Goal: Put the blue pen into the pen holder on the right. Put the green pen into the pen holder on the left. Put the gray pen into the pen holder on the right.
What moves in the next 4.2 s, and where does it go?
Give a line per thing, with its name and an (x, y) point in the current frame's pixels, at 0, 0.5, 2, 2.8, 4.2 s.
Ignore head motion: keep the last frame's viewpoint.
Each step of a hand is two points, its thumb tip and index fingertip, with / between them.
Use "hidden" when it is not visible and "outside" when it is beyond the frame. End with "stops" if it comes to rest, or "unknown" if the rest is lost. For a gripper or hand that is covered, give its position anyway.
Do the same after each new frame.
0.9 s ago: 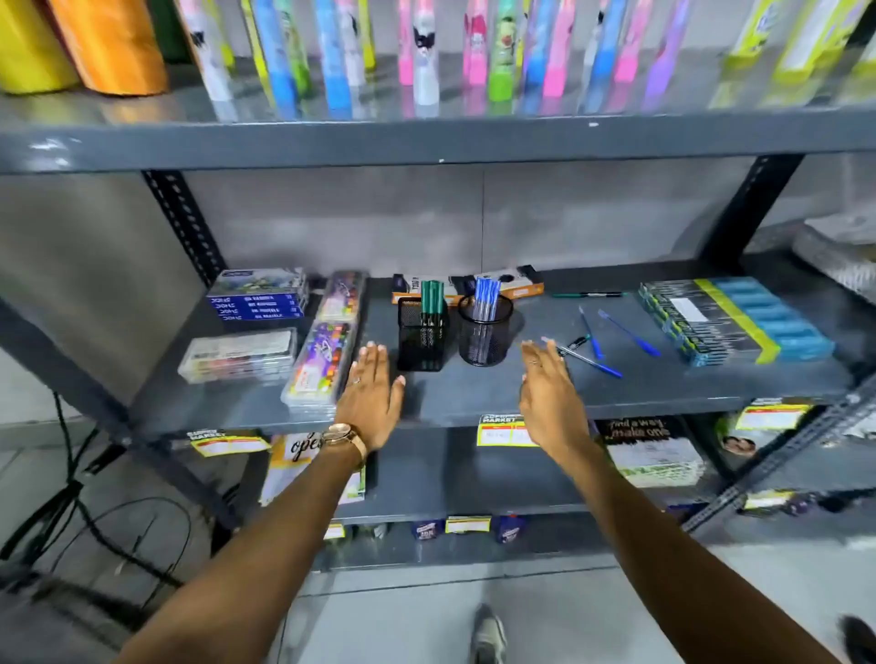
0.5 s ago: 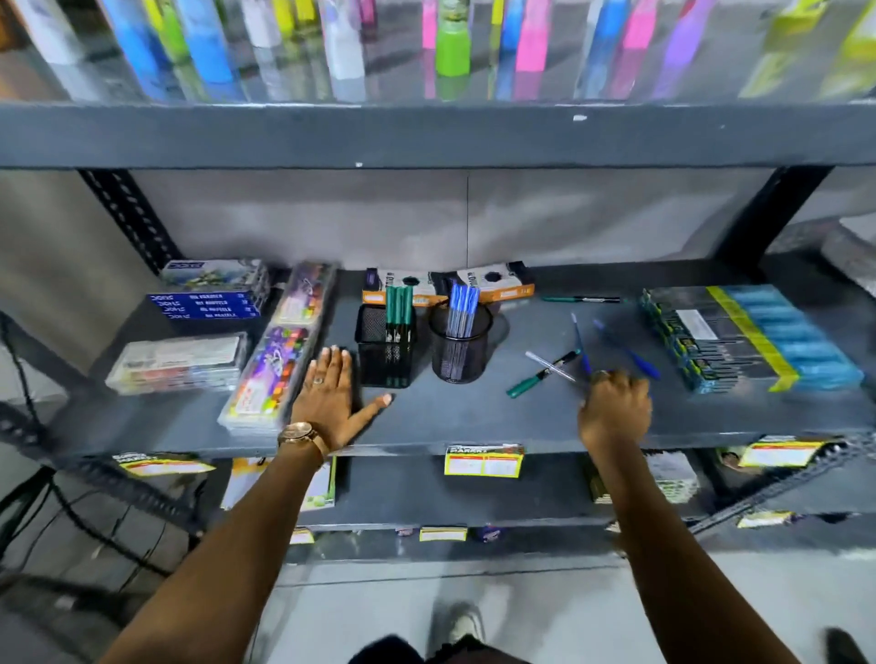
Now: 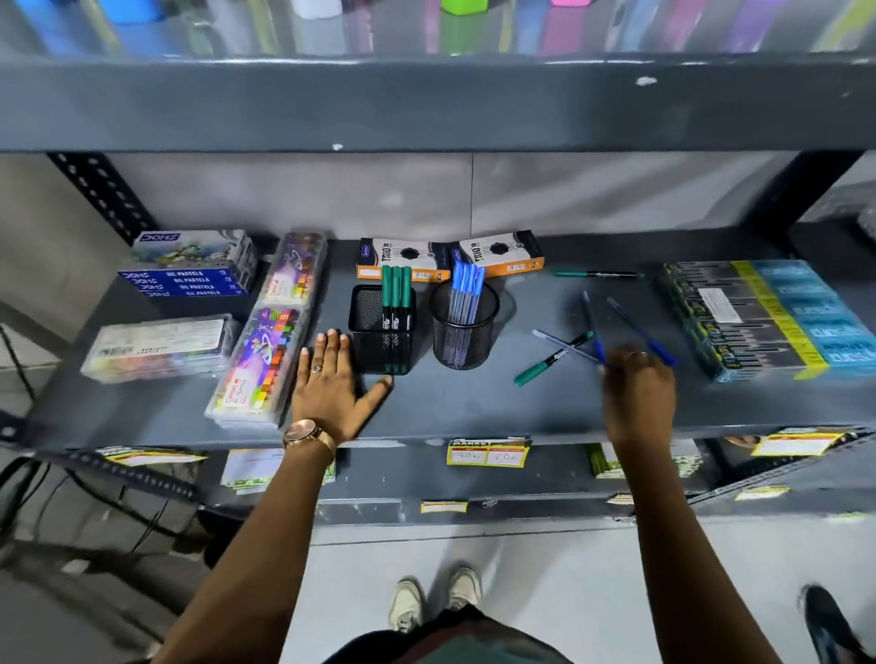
blue ballpoint pen: (572, 348) (511, 249) hidden hidden hidden
green-capped black pen: (553, 359) (553, 359) hidden (367, 294) hidden
blue ballpoint pen: (593, 326) (593, 326) (593, 326) (593, 326) (559, 260)
right hand: (610, 366)/(610, 364) (529, 226)/(559, 206) (542, 300)/(541, 290) (369, 284)/(373, 264) (601, 233)/(616, 223)

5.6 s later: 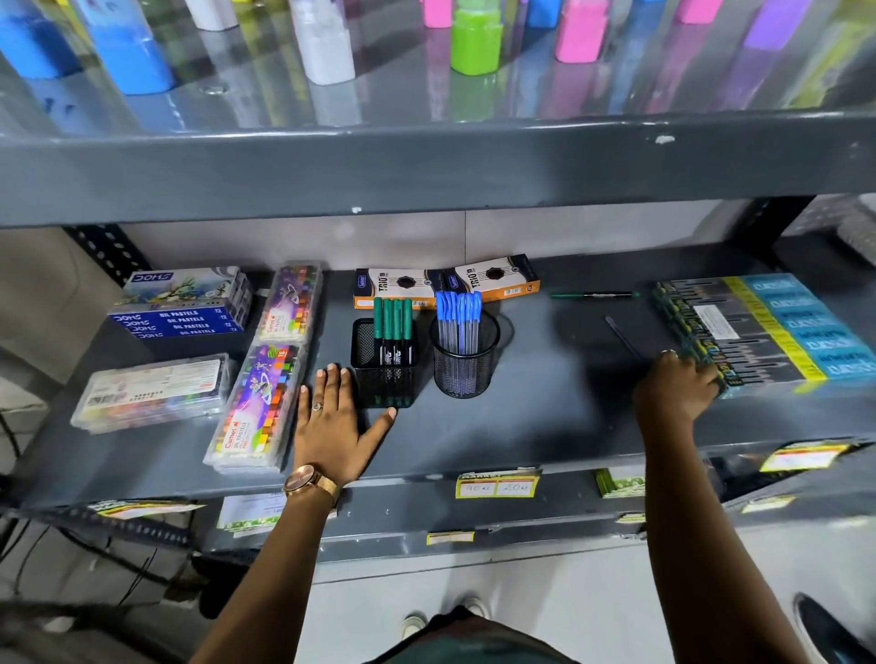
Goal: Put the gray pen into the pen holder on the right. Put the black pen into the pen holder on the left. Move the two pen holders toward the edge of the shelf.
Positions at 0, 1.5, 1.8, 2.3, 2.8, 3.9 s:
green-capped black pen: (594, 294) (594, 294) (600, 300) (454, 238) (311, 327) hidden
left hand: (391, 407)/(342, 367) (389, 406)/(342, 365) (389, 406)/(341, 364) (388, 405)/(340, 365) (386, 406)/(339, 364) (421, 381)/(361, 340)
right hand: (661, 379)/(675, 366) (558, 293)/(564, 283) (568, 309)/(560, 304) (516, 204)/(527, 194) (352, 314)/(355, 293) (431, 380)/(488, 347)

